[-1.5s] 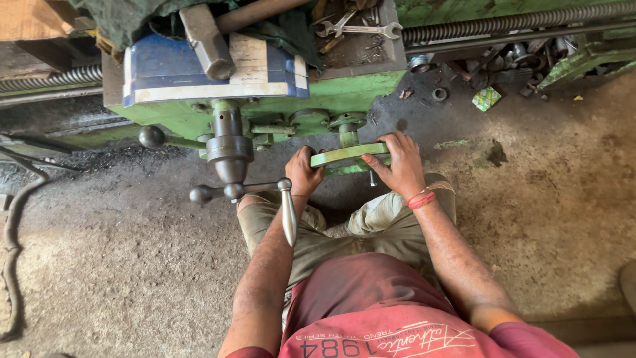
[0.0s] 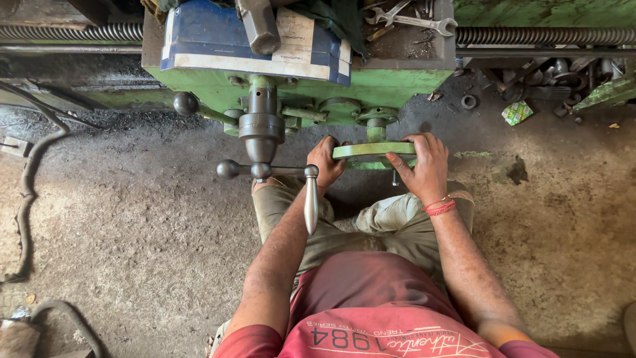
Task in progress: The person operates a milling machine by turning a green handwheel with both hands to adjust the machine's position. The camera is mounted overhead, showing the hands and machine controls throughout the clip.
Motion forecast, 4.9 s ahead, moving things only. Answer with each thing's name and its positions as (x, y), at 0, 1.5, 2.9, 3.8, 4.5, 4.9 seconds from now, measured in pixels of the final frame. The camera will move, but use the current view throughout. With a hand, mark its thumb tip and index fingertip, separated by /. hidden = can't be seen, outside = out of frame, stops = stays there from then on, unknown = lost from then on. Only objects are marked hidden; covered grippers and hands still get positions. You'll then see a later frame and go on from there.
right hand: (386, 155)/(406, 141) (382, 157)/(405, 141) (377, 158)/(401, 142) (374, 158)/(398, 142) (371, 158)/(396, 143) (369, 157)/(394, 143)

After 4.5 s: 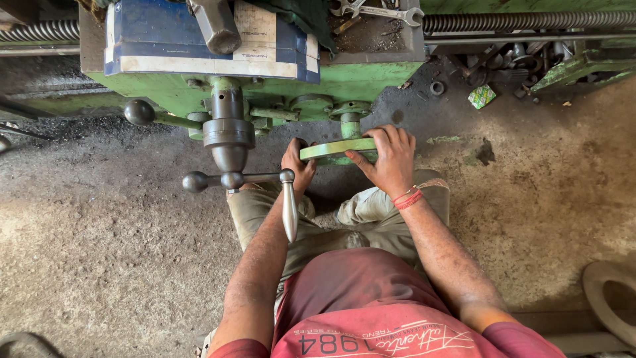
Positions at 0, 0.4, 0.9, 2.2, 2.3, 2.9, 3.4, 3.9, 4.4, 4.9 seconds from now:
left hand: (315, 148)/(305, 149) (315, 148)/(305, 150) (315, 149)/(304, 149) (334, 153)/(329, 139) (337, 153)/(330, 140) (335, 146)/(323, 144) stops
right hand: (346, 155)/(369, 138) (343, 154)/(367, 138) (342, 155)/(365, 138) (340, 155)/(364, 137) (340, 155)/(365, 137) (342, 157)/(359, 135) (363, 156)/(385, 141) (359, 155)/(384, 142) stops

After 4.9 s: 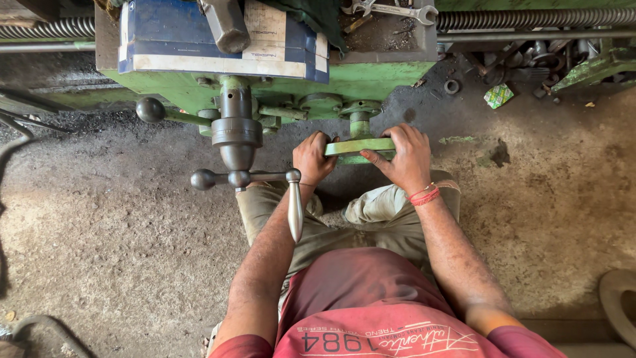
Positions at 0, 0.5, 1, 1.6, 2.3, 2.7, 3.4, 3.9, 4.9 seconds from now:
left hand: (338, 141)/(326, 145) (332, 142)/(319, 147) (330, 145)/(318, 148) (328, 146)/(315, 148) (345, 166)/(337, 140) (357, 165)/(346, 135) (353, 157)/(339, 142) (357, 159)/(334, 145) (352, 159)/(332, 142)
right hand: (360, 154)/(386, 140) (358, 154)/(384, 139) (355, 155)/(380, 139) (351, 156)/(377, 139) (349, 154)/(376, 138) (351, 155)/(372, 132) (347, 156)/(368, 130) (362, 156)/(374, 138) (370, 150)/(385, 135)

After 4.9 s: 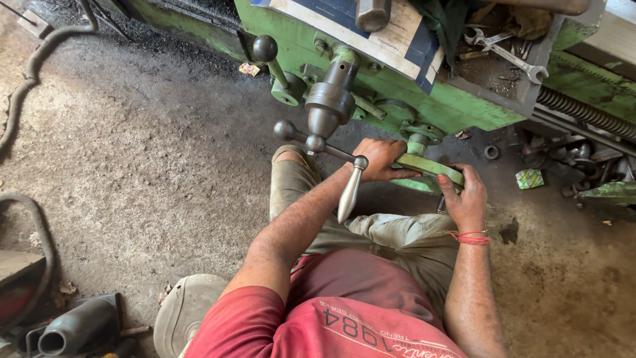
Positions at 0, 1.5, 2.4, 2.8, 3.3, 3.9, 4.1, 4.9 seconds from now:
left hand: (414, 176)/(399, 154) (397, 175)/(394, 155) (392, 157)/(385, 150) (389, 155)/(393, 146) (390, 154)/(390, 147) (386, 156)/(388, 148) stops
right hand: (437, 176)/(451, 168) (433, 176)/(452, 168) (427, 177)/(448, 168) (426, 176)/(448, 168) (425, 175)/(448, 167) (423, 174)/(446, 167) stops

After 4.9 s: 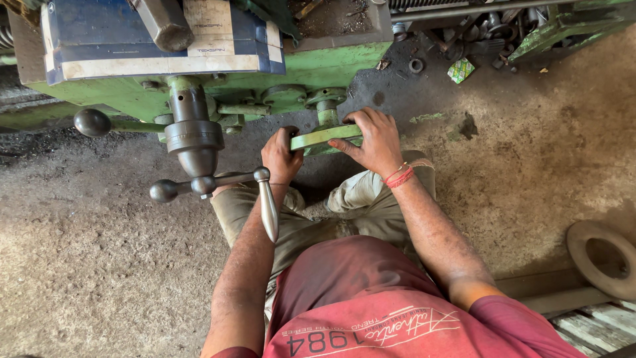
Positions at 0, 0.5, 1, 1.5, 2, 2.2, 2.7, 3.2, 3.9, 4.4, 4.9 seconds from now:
right hand: (328, 145)/(350, 123) (327, 145)/(349, 122) (325, 145)/(349, 123) (324, 146)/(348, 123) (322, 146)/(347, 125) (322, 147)/(346, 125) (320, 147)/(345, 126) (318, 148)/(344, 127) (317, 148)/(342, 128) stops

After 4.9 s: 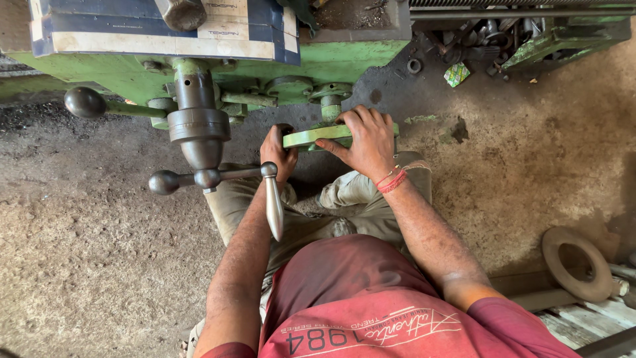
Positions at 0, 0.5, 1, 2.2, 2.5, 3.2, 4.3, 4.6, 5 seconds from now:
green handwheel: (335, 134) (335, 135) (336, 135) (336, 135) (336, 136) (336, 137) (337, 135) (353, 130) (352, 131)
left hand: (294, 136)/(288, 129) (293, 138)/(288, 131) (293, 141)/(288, 131) (291, 141)/(286, 132) (292, 142)/(286, 132) (293, 145)/(287, 133) (291, 149)/(282, 134) (303, 162)/(291, 122) (319, 138)/(310, 110)
right hand: (316, 145)/(343, 124) (314, 147)/(341, 124) (313, 145)/(338, 124) (308, 146)/(337, 124) (307, 147)/(336, 124) (306, 146)/(334, 124) (303, 145)/(327, 122) (307, 141)/(328, 112) (305, 150)/(326, 94)

